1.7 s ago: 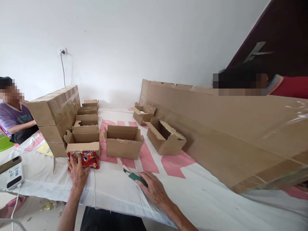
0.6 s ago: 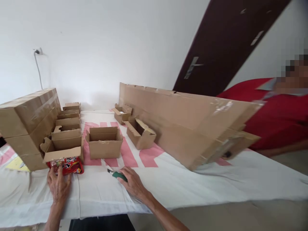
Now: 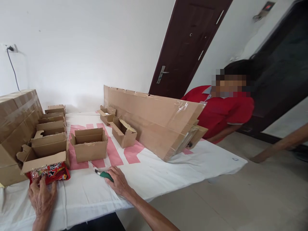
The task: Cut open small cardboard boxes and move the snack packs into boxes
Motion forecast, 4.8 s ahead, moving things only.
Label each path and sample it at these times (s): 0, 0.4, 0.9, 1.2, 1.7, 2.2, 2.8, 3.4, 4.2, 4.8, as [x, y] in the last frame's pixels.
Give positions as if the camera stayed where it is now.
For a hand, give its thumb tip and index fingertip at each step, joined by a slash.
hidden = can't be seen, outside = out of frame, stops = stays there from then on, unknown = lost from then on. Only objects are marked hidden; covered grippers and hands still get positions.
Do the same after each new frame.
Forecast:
green utility knife: [105, 175] [105, 176] [105, 175] [106, 176] [106, 176] [97, 176] [97, 191] [98, 192] stops
left hand: [53, 179]/[46, 174] [52, 181]/[45, 175] [53, 181]/[47, 175] [53, 181]/[47, 175] [53, 181]/[48, 175] [78, 178]/[78, 176] [85, 172]/[85, 178] [84, 172]/[80, 180] [89, 176]/[86, 184] [91, 179]/[87, 185]
right hand: [106, 178]/[106, 177] [106, 178]/[106, 177] [106, 178]/[106, 177] [106, 178]/[106, 177] [107, 178]/[108, 179] [98, 174]/[98, 181] [95, 181]/[95, 192] [93, 182]/[97, 190] [94, 183]/[97, 192] [95, 184]/[97, 192]

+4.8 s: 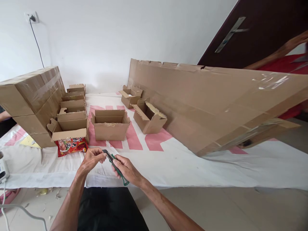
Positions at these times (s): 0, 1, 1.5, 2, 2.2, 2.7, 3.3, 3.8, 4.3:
green utility knife: [116, 167] [117, 169] [116, 169] [116, 169] [118, 167] [119, 159] [125, 164] stops
small open cardboard box: [110, 126] [110, 126] [110, 126] [110, 126] [110, 126] [110, 126] [110, 128] [116, 124] [122, 119]
left hand: [108, 154]/[104, 158] [107, 154]/[102, 158] [105, 151]/[102, 156] [109, 154]/[104, 158] [105, 149]/[101, 156] [77, 153]/[70, 145] [79, 151]/[73, 142] [81, 148]/[73, 139] [81, 147]/[72, 141]
right hand: [112, 159]/[113, 165] [113, 161]/[115, 168] [112, 160]/[114, 167] [113, 160]/[114, 167] [115, 161]/[116, 166] [120, 163]/[117, 160] [113, 129]/[113, 129] [120, 122]/[120, 124] [124, 118]/[124, 119]

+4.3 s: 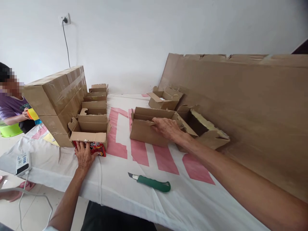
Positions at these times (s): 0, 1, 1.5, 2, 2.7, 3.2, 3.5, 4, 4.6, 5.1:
left hand: [97, 151]/[89, 143] [98, 155]/[90, 145] [65, 155]/[69, 151] [53, 145]/[55, 139] [54, 155]/[55, 153] [85, 164]/[88, 161] [90, 156]/[86, 150] [91, 151]/[86, 146] [89, 151]/[86, 146] [87, 150]/[84, 147]

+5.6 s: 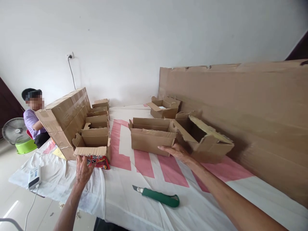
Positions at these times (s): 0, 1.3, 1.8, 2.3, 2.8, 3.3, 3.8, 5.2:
green utility knife: [157, 196] [157, 196] [157, 196] [157, 196] [157, 196] [157, 196] [158, 193] [140, 179]
small open cardboard box: [152, 137] [145, 145] [144, 143] [134, 145] [131, 147] [128, 149] stops
left hand: [92, 163]/[90, 159] [94, 160]/[89, 154] [95, 159]/[90, 152] [96, 160]/[91, 155] [97, 164]/[93, 157] [101, 165]/[95, 157] [99, 163]/[92, 156] [135, 202]/[129, 187]
right hand: [158, 147]/[160, 142] [151, 159]/[158, 144] [149, 159]/[156, 143] [140, 160]/[145, 145] unknown

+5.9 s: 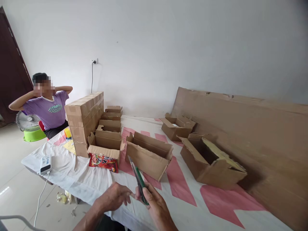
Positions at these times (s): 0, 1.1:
green utility knife: [140, 182] [122, 112]
left hand: [126, 194]/[133, 199] [101, 169]/[102, 158]
right hand: [145, 187]/[139, 193] [118, 112]/[121, 113]

